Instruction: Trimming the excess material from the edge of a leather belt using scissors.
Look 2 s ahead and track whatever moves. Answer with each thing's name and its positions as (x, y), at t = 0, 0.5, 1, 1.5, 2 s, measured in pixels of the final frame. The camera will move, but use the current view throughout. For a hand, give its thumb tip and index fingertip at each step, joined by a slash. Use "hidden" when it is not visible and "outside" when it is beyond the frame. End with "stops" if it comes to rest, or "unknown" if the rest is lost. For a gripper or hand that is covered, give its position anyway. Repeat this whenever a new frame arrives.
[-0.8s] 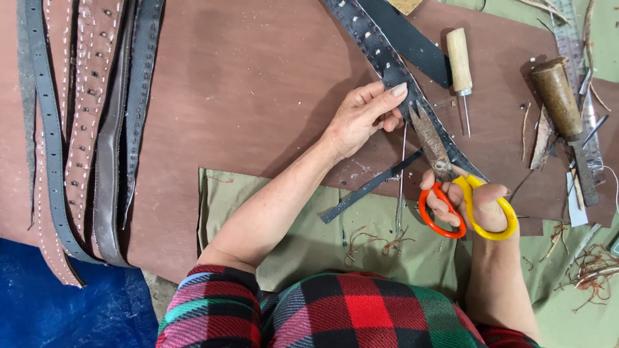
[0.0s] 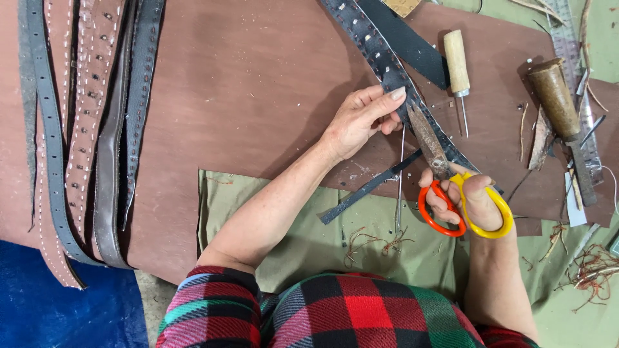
scissors with orange and yellow handles: (443, 171) (468, 163) (444, 174) (438, 174) (436, 174)
left hand: (400, 94)/(394, 118) (399, 92)/(391, 116) (398, 91)/(389, 113) (398, 92)/(397, 108) (395, 93)/(402, 101)
right hand: (488, 176)/(422, 185) (514, 170)/(446, 182) (502, 189)/(421, 189) (484, 181)/(417, 185) (457, 171)/(415, 177)

